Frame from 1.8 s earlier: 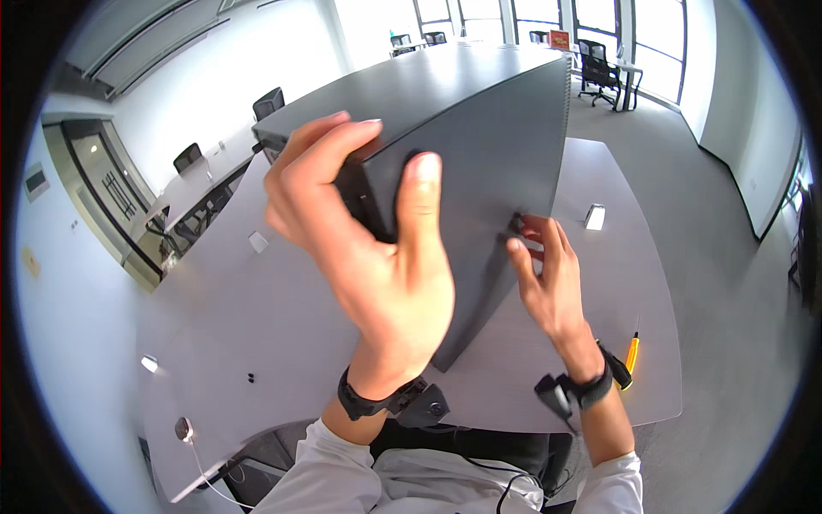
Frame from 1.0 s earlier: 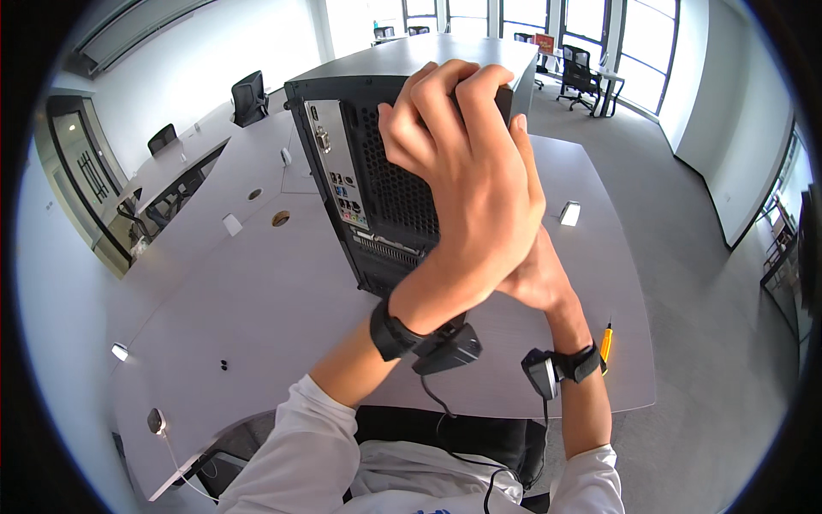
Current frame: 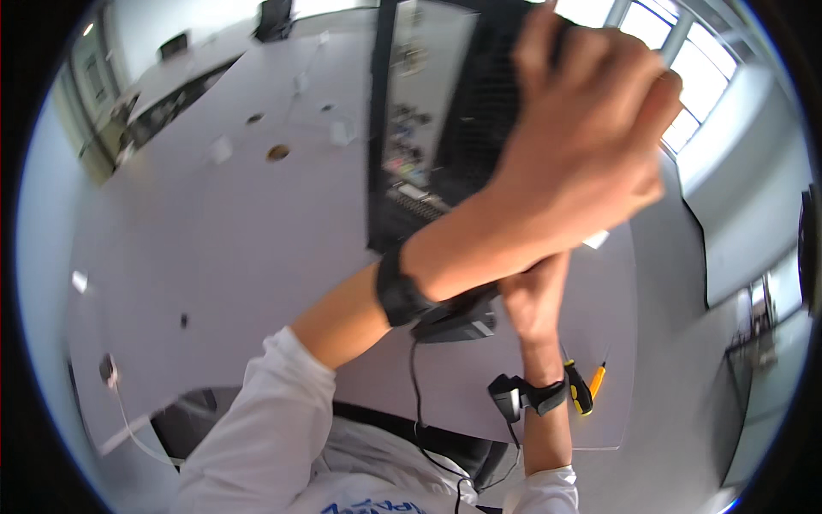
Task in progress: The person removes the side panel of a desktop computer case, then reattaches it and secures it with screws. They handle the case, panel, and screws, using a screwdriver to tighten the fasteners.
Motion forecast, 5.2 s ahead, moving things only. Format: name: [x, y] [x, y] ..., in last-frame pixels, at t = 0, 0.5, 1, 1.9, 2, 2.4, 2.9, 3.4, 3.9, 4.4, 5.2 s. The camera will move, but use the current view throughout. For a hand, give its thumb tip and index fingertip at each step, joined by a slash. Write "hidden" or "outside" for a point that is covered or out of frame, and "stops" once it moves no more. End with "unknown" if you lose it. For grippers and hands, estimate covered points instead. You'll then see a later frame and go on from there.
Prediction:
black desktop computer case: [469, 135] [498, 127] [480, 145] stops
small black thumbscrew: [184, 317] [184, 317] [184, 317] [302, 352] [310, 354] [429, 369] [537, 375] [656, 316] [672, 176] [657, 149] [653, 143]
left hand: [646, 153]/[667, 99] [629, 164]/[640, 116] [189, 248]/[181, 213] [184, 287]/[181, 283] [186, 283]/[184, 278] [414, 379]/[428, 327] [522, 373]/[544, 308] [631, 169]/[658, 46] [603, 142]/[632, 58] [618, 138]/[638, 58] [622, 127]/[636, 66]
right hand: [493, 252]/[546, 203] [525, 230]/[577, 186] [515, 226]/[575, 185] [510, 272]/[590, 195] [511, 274]/[592, 198] [474, 383]/[486, 369] [517, 371]/[549, 370] [628, 317]/[666, 315] [650, 188]/[683, 178] [654, 161]/[669, 144] [652, 128]/[666, 163]

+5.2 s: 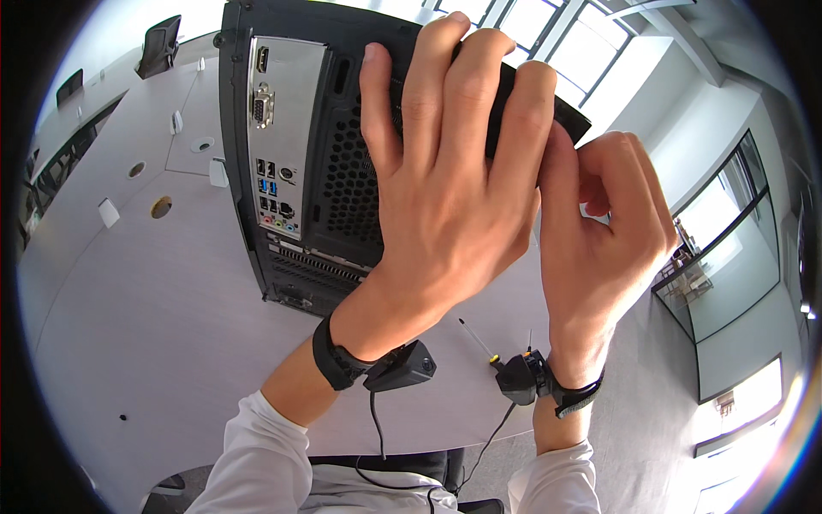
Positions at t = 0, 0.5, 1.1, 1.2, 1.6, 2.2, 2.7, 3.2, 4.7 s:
small black thumbscrew: [558, 158] [554, 155] [562, 157] [559, 152] [555, 144] [564, 143] [567, 142] hidden hidden
left hand: [519, 136]/[541, 71] [529, 143]/[536, 67] [520, 141]/[539, 67] [520, 142]/[539, 66] [512, 146]/[542, 75] [515, 143]/[537, 76] [523, 145]/[537, 81] [541, 99]/[548, 47] [510, 147]/[539, 65]
right hand: [556, 136]/[575, 172] [531, 157]/[558, 146] [532, 155]/[565, 140] [532, 161]/[566, 125] [541, 157]/[568, 142] [544, 151]/[572, 148] [552, 152]/[572, 154] [567, 155]/[567, 135] [555, 171]/[558, 135]

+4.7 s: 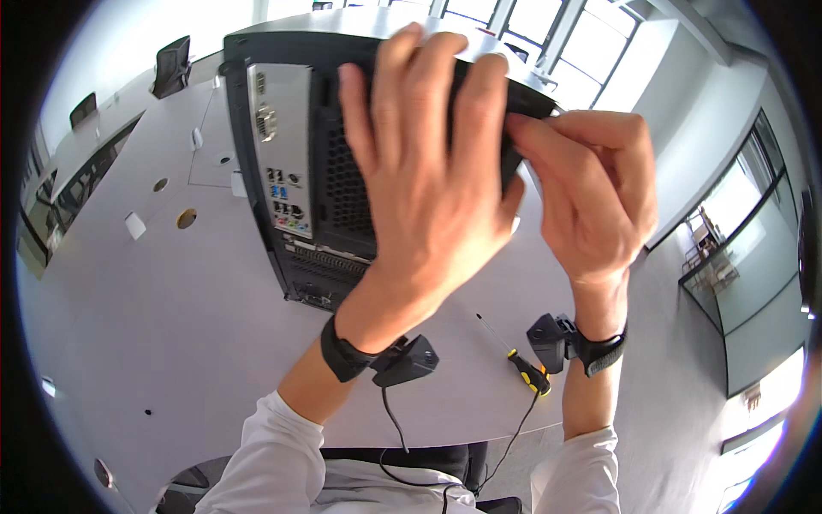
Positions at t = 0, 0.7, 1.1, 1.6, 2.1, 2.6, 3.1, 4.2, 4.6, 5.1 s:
left hand: [497, 140]/[503, 59] [505, 146]/[480, 54] [500, 147]/[478, 53] [493, 143]/[485, 57] [467, 165]/[495, 65] [429, 169]/[491, 67] [448, 155]/[451, 54] [439, 155]/[409, 43] [433, 172]/[443, 56] [424, 199]/[482, 125]
right hand: [538, 159]/[529, 122] [498, 171]/[506, 136] [493, 171]/[511, 135] [492, 147]/[511, 130] [502, 142]/[520, 120] [492, 139]/[516, 122] [468, 126]/[470, 106] [473, 102]/[479, 86] [490, 58]/[488, 47] [469, 179]/[464, 157]

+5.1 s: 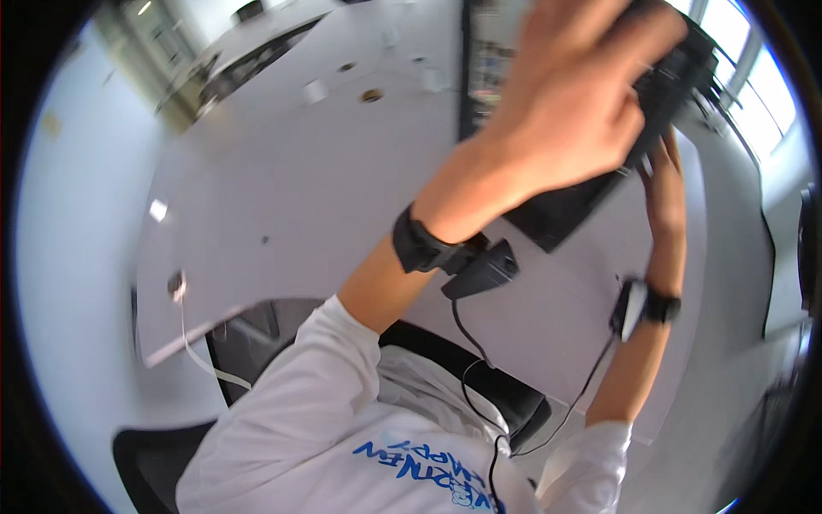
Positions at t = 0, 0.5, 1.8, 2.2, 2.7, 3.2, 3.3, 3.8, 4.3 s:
small black thumbscrew: [265, 239] [265, 239] [451, 255] [526, 275] [544, 261] [555, 273] [557, 276] [569, 289] [582, 287]
left hand: [619, 86]/[668, 26] [262, 196]/[254, 175] [449, 258]/[449, 254] [531, 278]/[526, 269] [545, 260]/[542, 251] [547, 282]/[541, 281] [548, 288]/[541, 291] [403, 74]/[390, 71] [473, 153]/[478, 120]
right hand: [653, 127]/[652, 111] [640, 168]/[623, 159] [605, 192]/[597, 184] [569, 275]/[575, 230] [549, 295]/[569, 239] [545, 299]/[553, 276] [539, 300]/[549, 282] [558, 289]/[563, 282] [574, 288]/[578, 281]

